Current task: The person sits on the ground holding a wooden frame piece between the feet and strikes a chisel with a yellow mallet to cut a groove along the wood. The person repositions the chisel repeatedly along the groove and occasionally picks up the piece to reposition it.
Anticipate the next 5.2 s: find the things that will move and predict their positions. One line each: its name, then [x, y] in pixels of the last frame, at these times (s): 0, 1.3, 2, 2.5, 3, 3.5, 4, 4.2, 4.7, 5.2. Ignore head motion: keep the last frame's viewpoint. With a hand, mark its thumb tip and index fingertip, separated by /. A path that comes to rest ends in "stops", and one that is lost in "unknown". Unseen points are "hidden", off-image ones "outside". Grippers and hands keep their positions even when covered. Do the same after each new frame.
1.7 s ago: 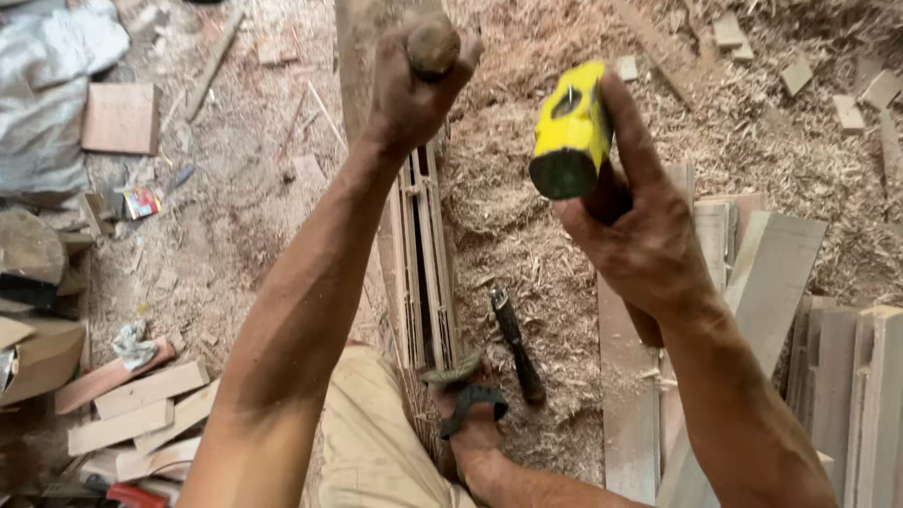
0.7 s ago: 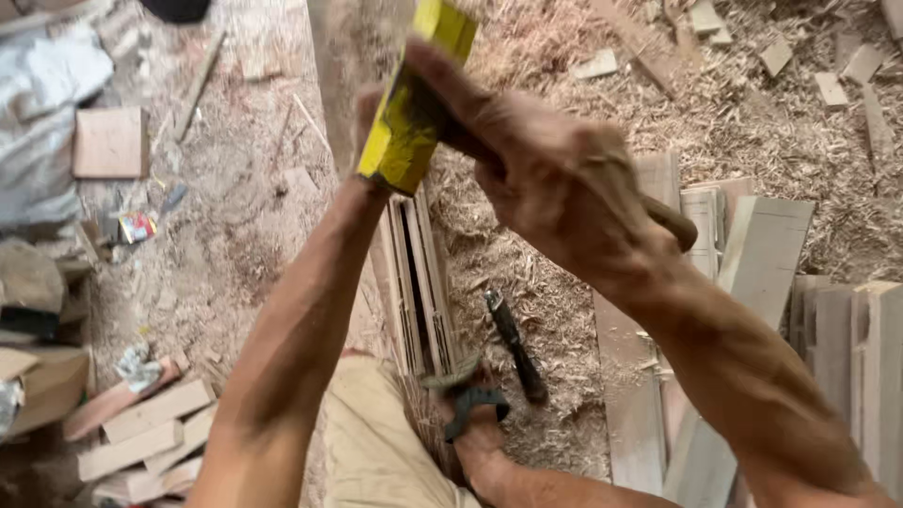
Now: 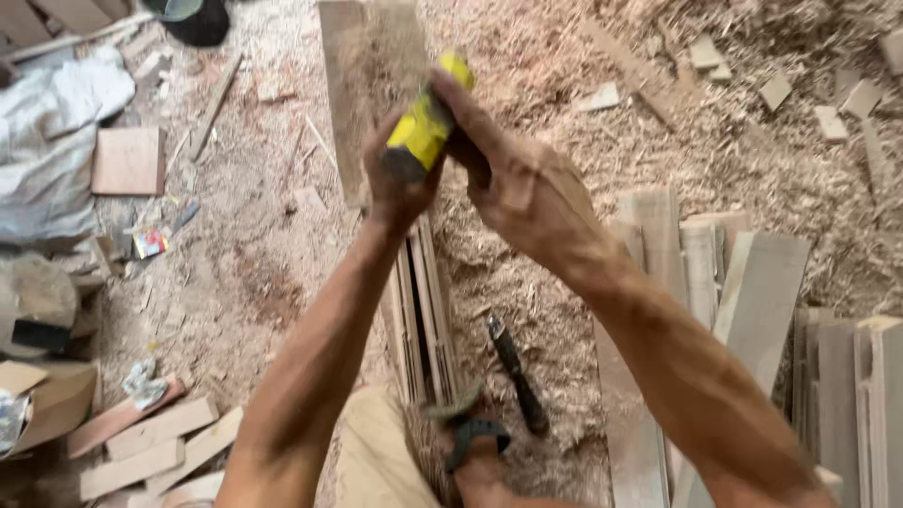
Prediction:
yellow-headed mallet with wooden handle: [427, 124] [513, 255] [508, 260] [508, 259] [507, 232] [502, 198] [499, 193] [495, 204] [503, 210] [511, 216]
narrow chisel with black handle: hidden [324, 73] [399, 86] [401, 240] [403, 392] [416, 349] [420, 319] [419, 319] [405, 327] [409, 318]
left hand: [448, 113]/[448, 112] [370, 57]/[373, 68] [425, 66]/[416, 82] unknown
right hand: [473, 161]/[451, 81] [531, 283]/[521, 240] [522, 288]/[521, 235] [522, 292]/[521, 234] [517, 266]/[521, 212] [508, 238]/[502, 171] [505, 238]/[498, 179] [470, 210]/[463, 171] [436, 154]/[455, 126] [444, 269]/[454, 254]

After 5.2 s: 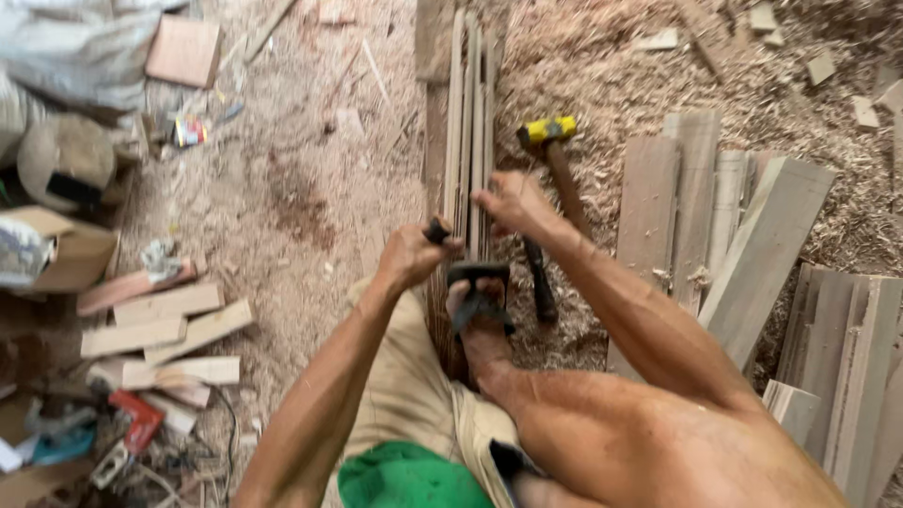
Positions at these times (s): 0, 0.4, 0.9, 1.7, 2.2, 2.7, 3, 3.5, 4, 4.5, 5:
yellow-headed mallet with wooden handle: [555, 152] [555, 152] [548, 169] [695, 12] [503, 3] [562, 142] [583, 265] [584, 233] [627, 116] outside outside
narrow chisel with black handle: [435, 233] [424, 227] outside [485, 30] [475, 62] [467, 89] [454, 13] outside [465, 14] outside outside
left hand: [460, 242]/[450, 247] [453, 222]/[441, 233] outside outside/[510, 29] [524, 38]/[510, 38] [512, 63]/[494, 89] [508, 20]/[484, 56] outside outside/[495, 17] outside outside
right hand: [479, 188]/[488, 184] [520, 185]/[518, 184] [551, 215]/[564, 163] [642, 99]/outside [552, 88]/outside [564, 208]/[598, 122] [571, 314]/[609, 254] [573, 286]/[615, 222] [605, 188]/[669, 88] outside [561, 55]/outside

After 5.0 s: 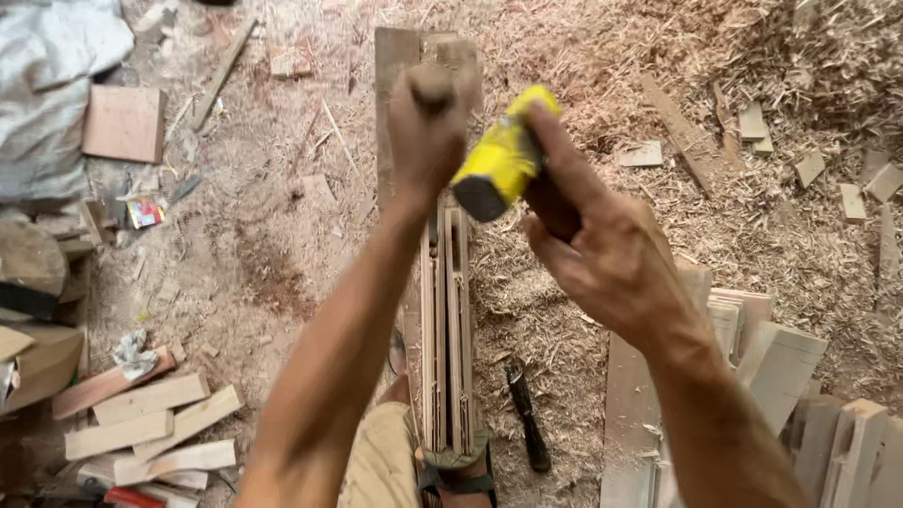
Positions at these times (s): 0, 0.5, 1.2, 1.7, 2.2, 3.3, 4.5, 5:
yellow-headed mallet with wooden handle: [509, 158] [583, 294] [538, 283] [539, 303] [551, 320] hidden [450, 37] [462, 62]
narrow chisel with black handle: [432, 99] [428, 154] [372, 99] [407, 119] [418, 146] [446, 68] [446, 105] [453, 133]
left hand: [471, 76]/[460, 95] [463, 63]/[452, 92] [334, 15]/[323, 8] [374, 25]/[402, 36] [394, 69]/[427, 80] [469, 62]/[465, 78] [472, 108]/[460, 111] [477, 125]/[462, 108]
right hand: [535, 218]/[547, 113] [563, 344]/[610, 270] [565, 322]/[549, 267] [553, 337]/[557, 284] [564, 346]/[567, 296] [506, 56]/outside [500, 95]/outside [522, 123]/[487, 24]

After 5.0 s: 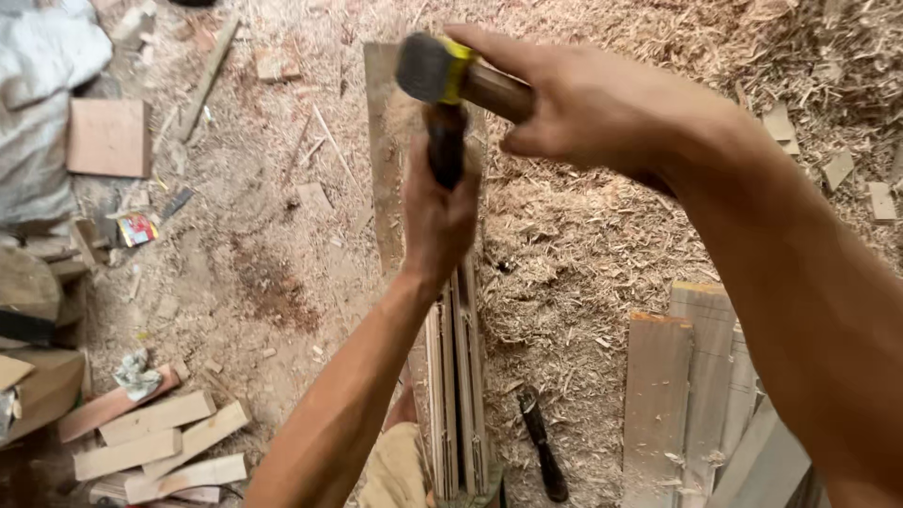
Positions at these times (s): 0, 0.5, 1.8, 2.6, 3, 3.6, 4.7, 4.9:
yellow-headed mallet with wooden handle: [451, 75] [536, 262] [534, 280] [546, 311] [638, 163] [615, 101] [665, 85] [668, 134]
narrow chisel with black handle: [446, 148] [432, 102] [407, 156] [423, 157] [438, 161] [442, 176] [426, 114] [442, 98]
left hand: [471, 139]/[455, 120] [459, 82]/[442, 96] [403, 28]/[398, 58] [455, 59]/[440, 76] [458, 65]/[451, 83] [470, 53]/[457, 78] [455, 89]/[443, 87] [470, 77]/[462, 80]
right hand: [520, 138]/[478, 30] [542, 284]/[570, 237] [547, 310]/[562, 262] [562, 340]/[577, 289] [613, 187]/[611, 148] [497, 86]/[488, 53] [629, 112]/[649, 57] [593, 77]/[587, 12]

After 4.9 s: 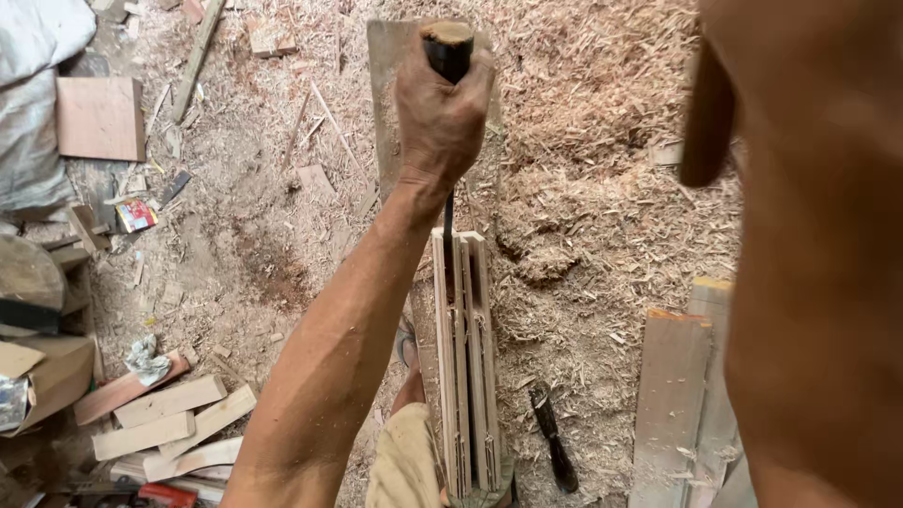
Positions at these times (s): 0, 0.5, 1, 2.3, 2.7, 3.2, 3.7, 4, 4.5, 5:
yellow-headed mallet with wooden handle: [707, 113] [631, 78] [680, 70] [549, 264] [541, 264] [537, 262] [541, 251] [542, 243] [887, 270] [688, 333]
narrow chisel with black handle: [447, 71] [456, 71] [449, 161] [459, 92] [442, 174] [437, 176] [379, 164] [379, 222] [455, 199] [444, 224]
left hand: [478, 45]/[469, 50] [494, 47]/[489, 58] [494, 28]/[477, 51] [489, 53]/[476, 86] [462, 56]/[456, 82] [466, 48]/[457, 77] [439, 128]/[438, 149] [423, 183]/[427, 192] [502, 175]/[489, 190] [483, 216]/[479, 195]
right hand: [622, 46]/outside [554, 72]/[507, 2] [574, 75]/outside [568, 285]/[569, 239] [554, 292]/[564, 244] [555, 292]/[561, 246] [560, 275]/[567, 227] [559, 274]/[569, 221] [694, 272]/[773, 236] [584, 301]/[591, 283]

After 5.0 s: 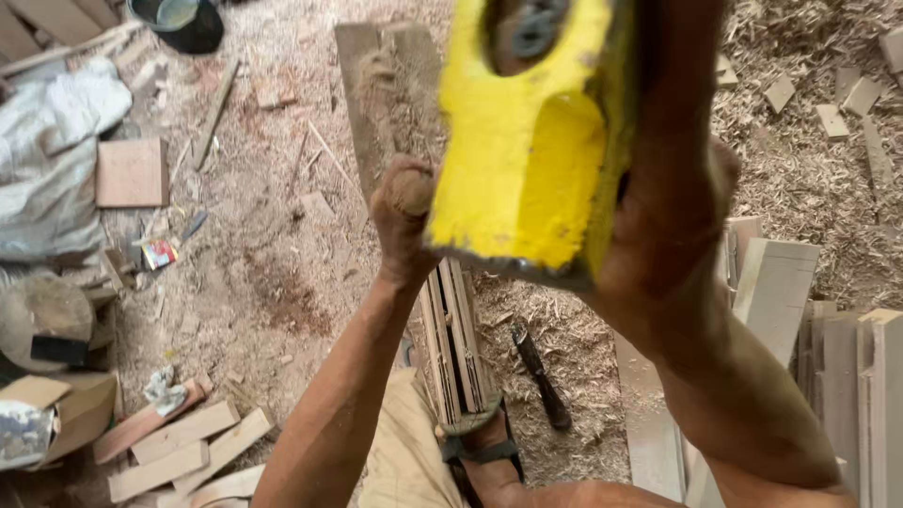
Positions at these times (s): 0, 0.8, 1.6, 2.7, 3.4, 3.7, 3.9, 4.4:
yellow-headed mallet with wooden handle: [533, 141] [496, 166] [537, 258] stops
narrow chisel with black handle: [411, 193] [411, 158] [463, 250] [399, 224] [393, 277] [559, 341] [554, 361] [516, 358]
wide chisel with black handle: [539, 377] [539, 377] [540, 383] [580, 288] [597, 253] [602, 223] [555, 233] [439, 294]
left hand: [441, 182]/[437, 166] [455, 143]/[444, 152] [496, 216]/[483, 243] [442, 182]/[432, 229] [464, 298]/[431, 337] [592, 405]/[599, 400] [589, 439]/[609, 416] [547, 303]/[533, 270]
right hand: [496, 185]/[467, 124] [517, 226]/[530, 149] [546, 416]/[565, 401] [606, 344]/[602, 329] [606, 311]/[613, 289] [614, 274]/[617, 253] [589, 281]/[590, 254] [612, 265]/[600, 260]

